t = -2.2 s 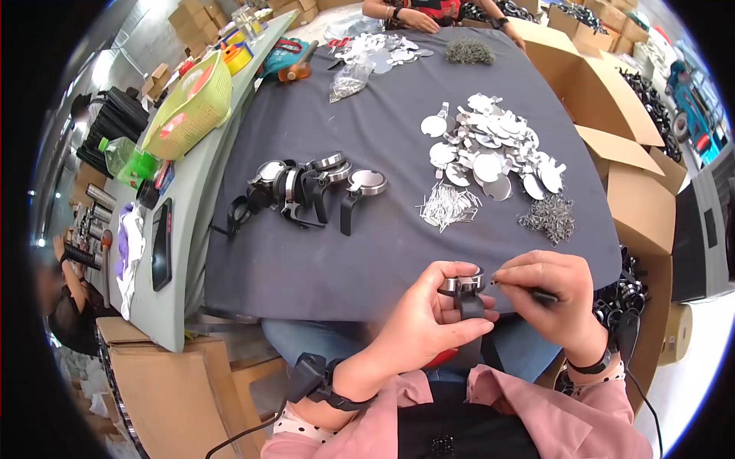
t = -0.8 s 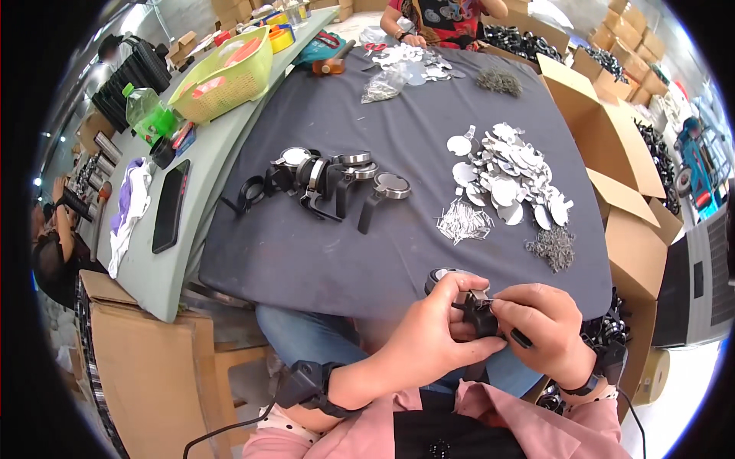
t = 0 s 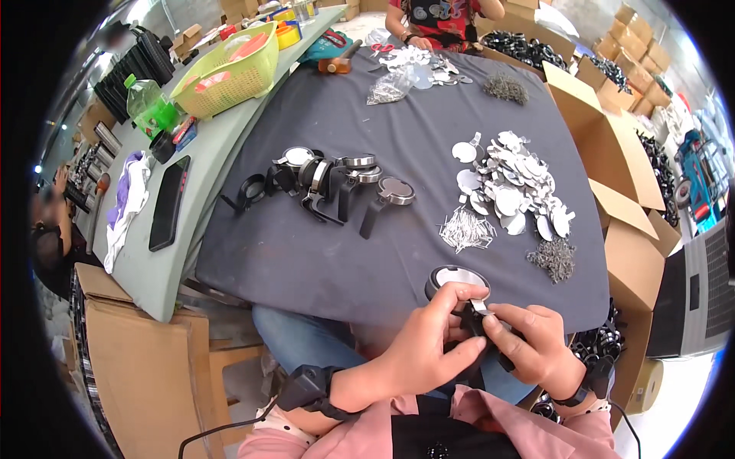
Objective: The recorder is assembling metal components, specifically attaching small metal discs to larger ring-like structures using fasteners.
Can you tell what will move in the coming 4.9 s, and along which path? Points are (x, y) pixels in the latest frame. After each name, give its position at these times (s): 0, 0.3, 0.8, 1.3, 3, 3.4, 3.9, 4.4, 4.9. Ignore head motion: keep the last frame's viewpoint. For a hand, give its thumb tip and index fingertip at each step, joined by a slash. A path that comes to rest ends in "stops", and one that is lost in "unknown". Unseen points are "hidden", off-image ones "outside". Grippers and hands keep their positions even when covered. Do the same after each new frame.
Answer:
black-handled steel ring with hinged lid: (459, 289) (459, 281) (449, 280) (475, 275) (502, 311) (503, 307) (489, 310) (474, 312) (471, 305)
small black hand tool: (503, 358) (491, 362) (500, 287) (501, 241) (530, 318) (523, 317) hidden hidden hidden
left hand: (481, 342)/(482, 291) (461, 325)/(471, 295) (442, 310)/(450, 294) (438, 309)/(458, 293) (469, 351)/(494, 322) (471, 337)/(490, 322) (482, 340)/(489, 297) (458, 327)/(441, 317) (460, 330)/(445, 320)
right hand: (496, 340)/(486, 318) (488, 339)/(477, 321) (500, 250)/(494, 245) (501, 248)/(504, 244) (488, 343)/(516, 321) (487, 342)/(512, 317) (480, 337)/(466, 313) (482, 324)/(487, 310) (475, 332)/(487, 326)

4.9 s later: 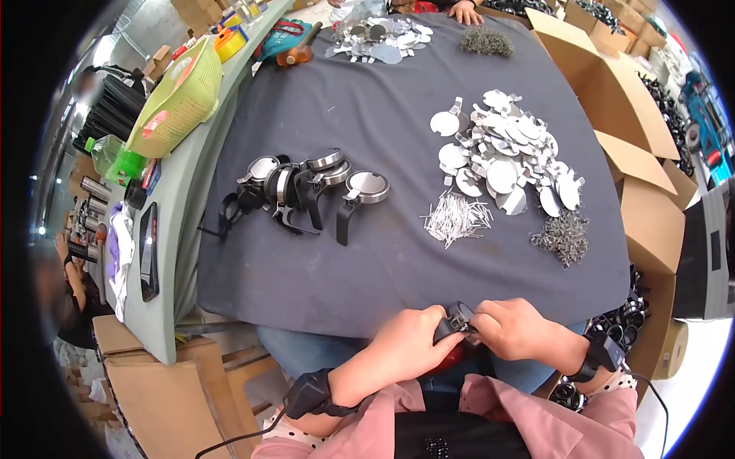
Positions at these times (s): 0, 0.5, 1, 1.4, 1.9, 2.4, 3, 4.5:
black-handled steel ring with hinged lid: (459, 319) (459, 318) (457, 317) (412, 261) (368, 211) (343, 181) (359, 204) (359, 204)
silver disc with tab: hidden hidden hidden hidden (509, 214) (490, 229) (490, 229) (491, 300)
left hand: (457, 337)/(441, 324) (462, 342)/(439, 332) (464, 339)/(438, 339) (404, 268)/(387, 265) (354, 241)/(324, 220) (325, 210)/(324, 193) (416, 278)/(428, 259) (474, 364)/(446, 295)
right hand: (475, 336)/(487, 329) (479, 339)/(491, 333) (474, 341)/(485, 332) (527, 237)/(524, 227) (543, 219)/(538, 212) (634, 307)/(633, 307) (596, 302)/(601, 302) (492, 363)/(499, 349)

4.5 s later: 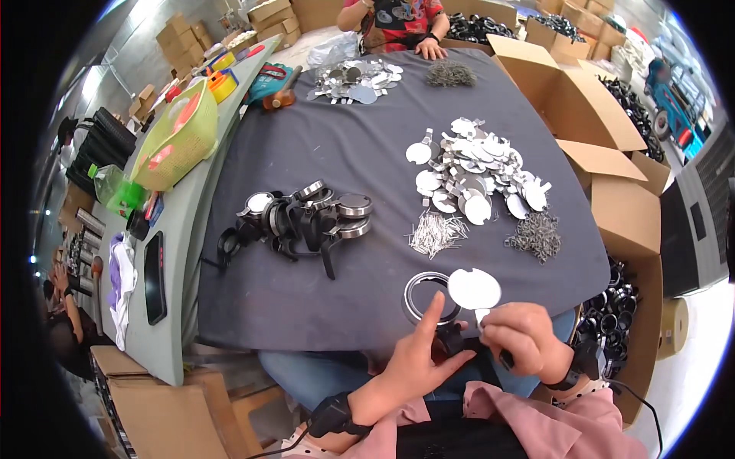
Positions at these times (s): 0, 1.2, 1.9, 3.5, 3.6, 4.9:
black-handled steel ring: (430, 298) (447, 307) (427, 306) (452, 306) (453, 307) (435, 307)
silver disc with tab: (473, 288) (451, 302) (427, 299) (452, 298) (453, 298) (435, 301)
small black hand tool: (504, 357) (497, 363) (511, 225) (508, 330) (506, 332) hidden
left hand: (470, 355)/(434, 292) (484, 361)/(473, 312) (451, 345)/(437, 311) (488, 350)/(470, 303) (489, 350)/(471, 304) (440, 332)/(449, 315)
right hand: (484, 344)/(487, 327) (472, 352)/(479, 342) (507, 223)/(506, 217) (476, 330)/(480, 318) (476, 329)/(480, 317) (477, 295)/(471, 285)

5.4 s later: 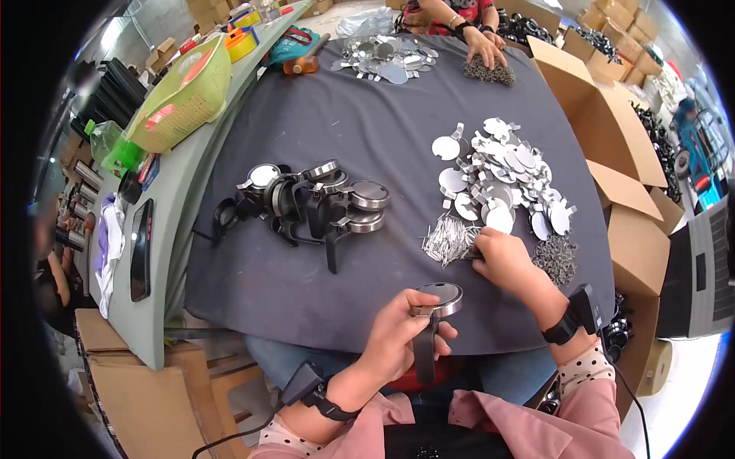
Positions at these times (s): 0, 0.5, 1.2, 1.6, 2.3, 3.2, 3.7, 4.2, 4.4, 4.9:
black-handled steel ring: (438, 302) (433, 316) (456, 328) (455, 340) (466, 334) (468, 343) (478, 346) (476, 336) stops
silver disc with tab: (439, 294) (434, 307) (458, 320) (457, 331) (468, 325) (471, 334) (482, 335) (479, 325) (479, 327) (485, 333)
small black hand tool: hidden hidden (485, 245) (496, 272) (529, 380) (528, 373) (525, 346) (521, 344) (518, 343) (515, 350)
left hand: (422, 318)/(434, 300) (412, 327)/(425, 308) (431, 348)/(446, 321) (436, 369)/(451, 339) (455, 369)/(467, 337) (457, 372)/(471, 342) (461, 384)/(483, 345) (455, 365)/(482, 342) (460, 361)/(486, 335) (462, 379)/(465, 305)
right hand: (478, 260)/(483, 254) (496, 244)/(492, 245) (481, 252)/(487, 249) (487, 257)/(490, 250) (498, 370)/(487, 363) (491, 383)/(493, 375) (488, 373)/(507, 350) (488, 370)/(505, 350) (486, 370)/(493, 344) (492, 364)/(479, 344)

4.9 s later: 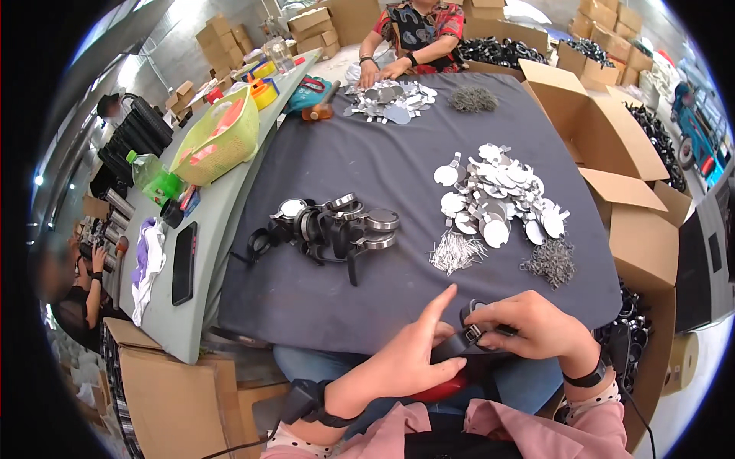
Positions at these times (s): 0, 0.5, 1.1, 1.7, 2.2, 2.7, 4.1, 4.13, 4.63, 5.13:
black-handled steel ring: (473, 322) (459, 328) (455, 324) (455, 322) (457, 323) (455, 323) (372, 214) stops
silver disc with tab: (477, 317) (464, 324) (459, 319) (458, 317) (460, 319) (459, 318) (375, 210) stops
small black hand tool: (504, 329) (489, 321) hidden hidden hidden hidden hidden hidden hidden hidden
left hand: (460, 360)/(459, 296) (460, 346)/(439, 339) (459, 347)/(440, 339) (463, 355)/(441, 350) (464, 366)/(443, 355) (458, 352)/(440, 345) (411, 313)/(402, 292) (402, 312)/(392, 291) (409, 315)/(407, 298) (405, 316)/(404, 301)
right hand: (485, 344)/(470, 324) (477, 342)/(479, 315) (475, 348)/(481, 337) (477, 351)/(490, 341) (476, 360)/(483, 349) (474, 347)/(481, 343) (589, 246)/(589, 239) (614, 250)/(611, 247) (605, 381)/(603, 383) (570, 405)/(582, 401)

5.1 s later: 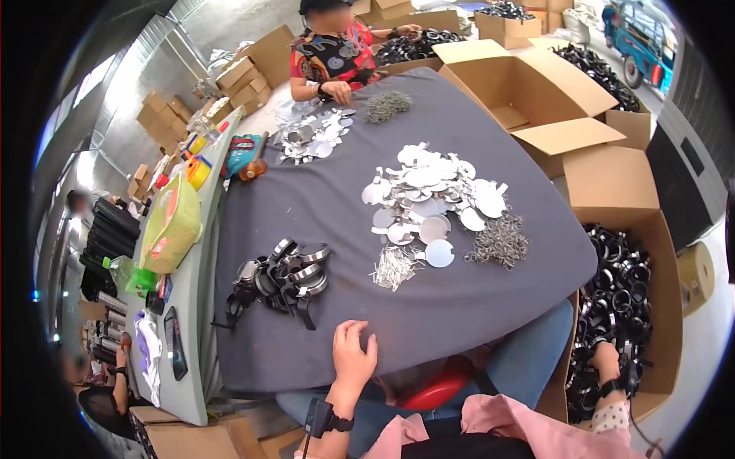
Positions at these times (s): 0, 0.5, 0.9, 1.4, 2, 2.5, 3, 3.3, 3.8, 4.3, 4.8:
black-handled steel ring: hidden (640, 268) (434, 293) (408, 305) (424, 303) (401, 311) (406, 316) (413, 315) stops
silver disc with tab: (439, 254) (439, 254) (439, 254) hidden hidden (416, 300) (407, 313) (418, 314) (421, 312) (415, 315) (417, 318)
small black hand tool: hidden hidden hidden hidden (488, 255) (457, 314) (434, 337) (444, 348) hidden hidden hidden
left hand: (372, 339)/(365, 325) (388, 341)/(381, 326) (432, 355)/(423, 333) (408, 350)/(394, 325) (407, 328)/(404, 314) (410, 331)/(374, 300) (429, 358)/(404, 315) (433, 358)/(415, 314) (435, 358)/(419, 315) (438, 356)/(424, 324) (436, 361)/(425, 328)
right hand: (589, 364)/(601, 356) (631, 286)/(633, 285) (441, 315)/(445, 309) (424, 262)/(430, 253) (473, 263)/(482, 257) (435, 313)/(440, 308) (423, 331)/(420, 327) (434, 342)/(428, 336) (439, 346)/(431, 337) (436, 343)/(427, 335) (475, 255)/(472, 251)

